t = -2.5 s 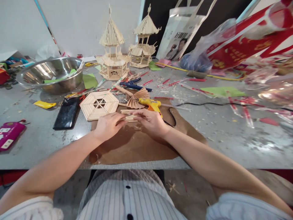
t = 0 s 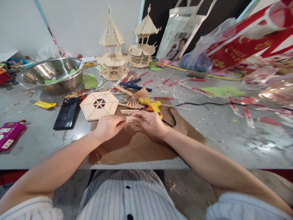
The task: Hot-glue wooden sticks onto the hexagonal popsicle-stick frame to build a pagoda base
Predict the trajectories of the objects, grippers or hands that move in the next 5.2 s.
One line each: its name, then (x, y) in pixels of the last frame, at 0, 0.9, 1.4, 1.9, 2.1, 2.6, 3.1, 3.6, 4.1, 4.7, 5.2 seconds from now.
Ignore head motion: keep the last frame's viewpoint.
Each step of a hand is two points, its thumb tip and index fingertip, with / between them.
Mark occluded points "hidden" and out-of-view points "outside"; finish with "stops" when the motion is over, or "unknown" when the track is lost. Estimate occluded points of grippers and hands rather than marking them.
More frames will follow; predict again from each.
yellow hot glue gun: (152, 105) (152, 105) (152, 105) (152, 105) (152, 105) (152, 105) (152, 105) (152, 105) (152, 103) (154, 94) (150, 95)
strip of glued wooden sticks: (130, 119) (129, 112) (128, 112) (130, 112) (130, 113) (130, 112) (129, 112) (122, 105) stops
left hand: (126, 122)/(125, 120) (120, 114)/(123, 111) (118, 109)/(117, 113) (121, 113)/(121, 114) (123, 115)/(122, 115) (123, 115)/(121, 116) (121, 115)/(121, 114) (115, 110)/(115, 109) (115, 110)/(114, 109) stops
right hand: (134, 119)/(131, 117) (138, 113)/(136, 110) (139, 109)/(138, 109) (137, 107)/(139, 110) (137, 107)/(138, 110) (136, 108)/(139, 111) (140, 104)/(140, 109) (149, 106)/(158, 110) (151, 107)/(153, 106) (151, 101)/(154, 99) (143, 107)/(145, 103)

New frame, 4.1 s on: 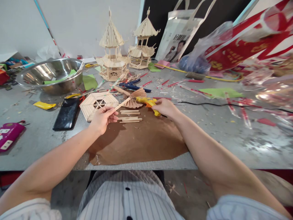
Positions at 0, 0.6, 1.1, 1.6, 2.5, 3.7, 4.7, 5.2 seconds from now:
yellow hot glue gun: (152, 104) (154, 95) (151, 96) (142, 112) (140, 113) (144, 108) (148, 104) (149, 103)
right hand: (150, 108)/(152, 107) (150, 102)/(153, 100) (143, 108)/(144, 104) (136, 120)/(136, 116) (135, 120)/(136, 117) (138, 116)/(140, 112) (139, 113)/(143, 109) (140, 111)/(143, 107)

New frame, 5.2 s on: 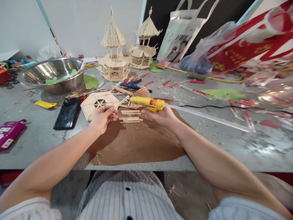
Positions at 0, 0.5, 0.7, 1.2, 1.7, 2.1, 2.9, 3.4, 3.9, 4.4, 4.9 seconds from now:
yellow hot glue gun: (150, 103) (152, 102) (154, 98) (154, 102) (151, 104) stops
strip of glued wooden sticks: (120, 104) (120, 104) (120, 104) (120, 104) (121, 105) (122, 106) (122, 107) (123, 108) (129, 112) stops
left hand: (114, 109)/(113, 108) (114, 109)/(113, 108) (113, 109)/(113, 108) (114, 109)/(114, 108) (115, 110)/(114, 109) (116, 110)/(116, 110) (117, 111)/(116, 110) (118, 112)/(117, 111) (121, 115)/(120, 115) (122, 116)/(121, 116) (124, 117)/(122, 116)
right hand: (141, 111)/(144, 108) (142, 110)/(144, 106) (144, 106)/(147, 106) (153, 99)/(151, 107) (147, 107)/(150, 110) (138, 121)/(137, 121) (139, 121)/(139, 122) (142, 113)/(141, 115) stops

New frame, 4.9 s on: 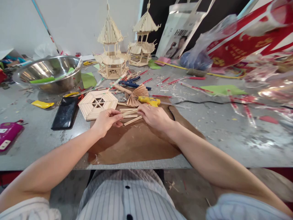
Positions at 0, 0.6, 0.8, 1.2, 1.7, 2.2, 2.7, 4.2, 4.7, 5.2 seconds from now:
strip of glued wooden sticks: (129, 112) (130, 112) (129, 112) (129, 112) (129, 112) (129, 112) (129, 111) (129, 121) stops
left hand: (123, 116)/(121, 115) (121, 113)/(119, 113) (121, 113)/(120, 113) (120, 113)/(120, 113) (122, 113)/(121, 113) (123, 114)/(121, 113) (123, 114)/(121, 114) (126, 123)/(125, 123) stops
right hand: (139, 112)/(138, 113) (139, 111)/(138, 109) (139, 110)/(138, 109) (138, 111)/(138, 109) (139, 110)/(139, 109) (140, 110)/(138, 109) (139, 113)/(138, 109) (131, 123)/(129, 120) stops

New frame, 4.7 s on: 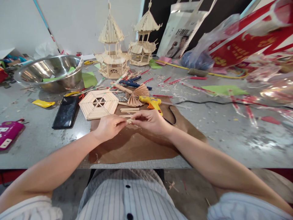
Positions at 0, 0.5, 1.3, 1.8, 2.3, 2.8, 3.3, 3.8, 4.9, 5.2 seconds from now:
strip of glued wooden sticks: (130, 120) (130, 121) (130, 121) (129, 121) (129, 121) (129, 121) (130, 115) (130, 114) (128, 117) (130, 117)
left hand: (126, 122)/(126, 123) (127, 123)/(126, 123) (126, 123)/(126, 123) (127, 123)/(126, 122) (126, 123)/(126, 122) (127, 123)/(125, 122) (124, 120)/(127, 116) (122, 119)/(124, 117) (121, 119)/(122, 119) (121, 120)/(121, 120)
right hand: (132, 122)/(130, 121) (132, 123)/(130, 121) (131, 124)/(130, 121) (132, 123)/(129, 122) (132, 123)/(128, 122) (132, 123)/(128, 122) (134, 113)/(134, 114) (135, 111)/(135, 113) (137, 119)/(134, 118) (137, 118)/(135, 117)

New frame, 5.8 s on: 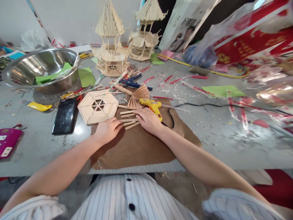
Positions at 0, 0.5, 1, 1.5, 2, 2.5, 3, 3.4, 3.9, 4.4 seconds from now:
yellow hot glue gun: (153, 106) (153, 106) (153, 106) (153, 106) (153, 106) (153, 106) (152, 102) (155, 101) (170, 94) (156, 102)
hexagonal popsicle-stick frame: (98, 106) (98, 106) (98, 106) (98, 108) (97, 109) (102, 115) (103, 115) (103, 114) (104, 114) (99, 113)
brown folded paper umbrella: (137, 96) (137, 96) (137, 96) (137, 96) (137, 96) (137, 96) (137, 96) (137, 96) (149, 93) (144, 98)
left hand: (121, 126)/(121, 125) (119, 122)/(119, 121) (114, 118)/(111, 113) (115, 120)/(112, 118) (113, 117)/(108, 114) (113, 117)/(113, 115) (115, 119)/(114, 117) (114, 118)/(113, 117) (115, 121)/(114, 118) (108, 116)/(107, 113)
right hand: (137, 116)/(133, 114) (135, 111)/(130, 107) (141, 107)/(137, 105) (116, 95)/(114, 94) (108, 88)/(107, 89) (119, 92)/(115, 89) (153, 105)/(158, 109) (153, 107)/(155, 107) (161, 101)/(164, 100) (150, 112)/(146, 105)

